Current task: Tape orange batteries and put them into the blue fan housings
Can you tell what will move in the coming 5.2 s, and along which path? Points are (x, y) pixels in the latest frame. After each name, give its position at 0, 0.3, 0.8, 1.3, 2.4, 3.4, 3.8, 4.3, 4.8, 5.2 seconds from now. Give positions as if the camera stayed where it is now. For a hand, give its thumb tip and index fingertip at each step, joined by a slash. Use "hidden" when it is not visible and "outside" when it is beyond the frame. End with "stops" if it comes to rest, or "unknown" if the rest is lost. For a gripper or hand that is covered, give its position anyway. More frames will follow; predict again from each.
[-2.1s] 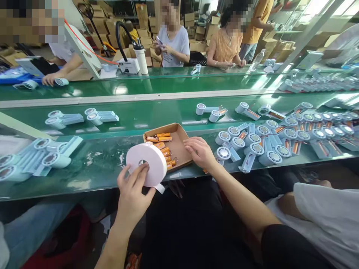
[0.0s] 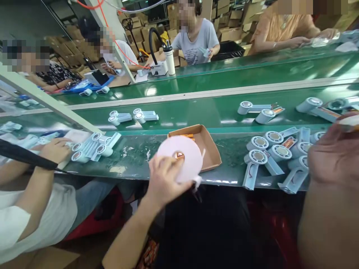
white tape roll: (179, 158) (185, 140) (182, 134) (182, 134) (182, 134) (138, 152) (150, 164) (165, 166) (176, 160) (179, 162)
orange battery: (350, 124) (317, 167) (340, 183) (239, 105) hidden hidden hidden hidden hidden hidden
orange battery: hidden hidden hidden hidden hidden hidden hidden (192, 138) (200, 145) (253, 115)
light blue fan housing: (251, 108) (251, 108) (269, 104) (216, 119) (217, 115) (257, 96) stops
left hand: (194, 176)/(186, 158) (199, 138)/(198, 126) (260, 110)/(259, 105) (220, 115)/(217, 112) (228, 112)/(222, 113) (154, 168)/(144, 154) (162, 176)/(155, 163) (160, 181)/(169, 171) (170, 173)/(182, 165) (187, 179)/(189, 166)
right hand: outside (317, 169)/(332, 163) (330, 183)/(354, 174) (236, 109)/(235, 98) (219, 123)/(220, 121) (178, 234)/(189, 225) (175, 147)/(174, 143) (190, 148)/(187, 138) (194, 159)/(192, 150) (241, 123)/(237, 120)

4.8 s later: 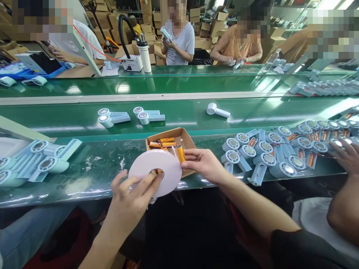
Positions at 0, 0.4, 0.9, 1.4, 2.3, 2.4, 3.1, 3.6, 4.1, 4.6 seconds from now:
white tape roll: (155, 173) (159, 177) (182, 166) (177, 159) (156, 149) (155, 150) (155, 150) (155, 150) (141, 157) (142, 172)
orange battery: (181, 153) (230, 121) (219, 134) (220, 122) (206, 108) (203, 113) (180, 113) (183, 117) (188, 122) (188, 122)
light blue fan housing: (150, 117) (150, 117) (150, 117) (150, 117) (150, 117) (150, 117) (174, 119) (173, 117) (182, 120) (182, 120)
left hand: (148, 187)/(163, 177) (168, 192)/(171, 178) (177, 182)/(188, 173) (171, 173)/(179, 167) (154, 161)/(156, 150) (160, 130)/(160, 131) (172, 119)/(172, 123) (175, 113)/(175, 116) (137, 175)/(143, 161) (141, 187)/(145, 175)
right hand: (176, 170)/(173, 159) (219, 130)/(214, 127) (208, 143)/(213, 126) (215, 131)/(221, 112) (201, 118)/(203, 101) (200, 124)/(201, 113) (179, 119)/(175, 116) (175, 127)/(173, 124) (183, 152)/(178, 152) (177, 150)/(172, 141)

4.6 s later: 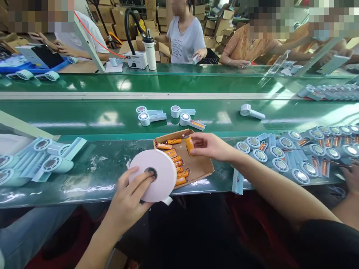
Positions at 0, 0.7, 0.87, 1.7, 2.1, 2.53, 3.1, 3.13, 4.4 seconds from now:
white tape roll: (152, 175) (165, 177) (163, 166) (189, 190) (177, 186) (181, 184) (178, 187) (178, 187) (167, 170)
orange battery: (190, 145) (193, 162) (201, 154) (247, 138) (223, 167) (219, 175) (212, 180) (212, 180) (231, 94)
light blue fan housing: (181, 111) (181, 111) (181, 111) (181, 111) (181, 111) (181, 111) (181, 111) (181, 111) (213, 110)
left hand: (149, 190)/(154, 178) (153, 187)/(167, 182) (160, 181)/(172, 170) (182, 197)/(193, 191) (169, 196)/(184, 192) (176, 194)/(192, 193) (174, 194)/(191, 195) (174, 194)/(190, 195) (205, 115)/(206, 115)
right hand: (188, 152)/(181, 143) (191, 173)/(195, 174) (198, 157)/(196, 153) (246, 140)/(242, 135) (221, 176)/(207, 154) (221, 181)/(205, 171) (216, 185)/(199, 176) (216, 185)/(200, 177) (228, 94)/(227, 91)

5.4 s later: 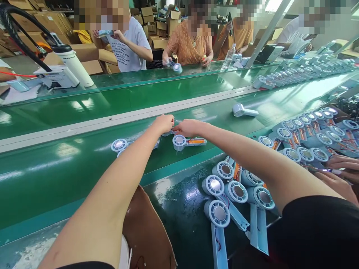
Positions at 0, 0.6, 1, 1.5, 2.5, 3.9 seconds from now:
white tape roll: (125, 253) (125, 253) outside outside outside outside
orange battery: (180, 129) (223, 139) stops
orange battery: hidden hidden hidden (113, 211) outside (224, 136)
light blue fan housing: (170, 131) (210, 134) stops
light blue fan housing: (113, 158) (113, 158) (113, 158) (113, 158) (113, 158) (174, 143)
left hand: (172, 126)/(172, 126) (126, 255)/(137, 220) outside outside outside (169, 152)/(173, 145)
right hand: (175, 135)/(173, 135) (213, 176)/(220, 181) unknown

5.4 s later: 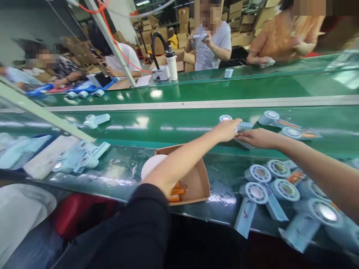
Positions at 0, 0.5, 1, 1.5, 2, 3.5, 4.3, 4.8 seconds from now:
white tape roll: (153, 167) (154, 174) (117, 185) (134, 192) (152, 209) (169, 170) stops
orange battery: hidden hidden hidden (168, 177) (160, 188) hidden (251, 265) (246, 189)
light blue fan housing: (232, 121) (232, 121) (232, 121) (232, 121) (232, 121) (232, 121) (232, 121) (265, 121)
left hand: (236, 132)/(236, 128) (153, 192)/(159, 176) (130, 201)/(126, 182) (137, 209)/(137, 197) (141, 219)/(154, 214) (177, 212)/(184, 192) (270, 155)/(273, 157) (254, 123)/(256, 124)
right hand: (237, 136)/(239, 136) (182, 191)/(185, 188) (155, 186)/(156, 183) (171, 179)/(168, 174) (171, 200)/(161, 203) (197, 227)/(190, 214) outside/(239, 249) unknown

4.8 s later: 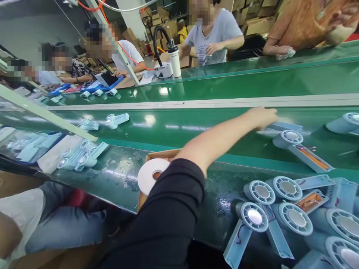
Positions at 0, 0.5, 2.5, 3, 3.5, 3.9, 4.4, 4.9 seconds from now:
white tape roll: (155, 176) (155, 176) (120, 191) (88, 168) (135, 159) (131, 192) (140, 217) (147, 228)
orange battery: (238, 210) (241, 152) hidden (237, 151) stops
orange battery: hidden hidden hidden hidden (170, 195) (165, 195) (154, 221) (149, 222)
light blue fan housing: (275, 126) hidden (225, 145) stops

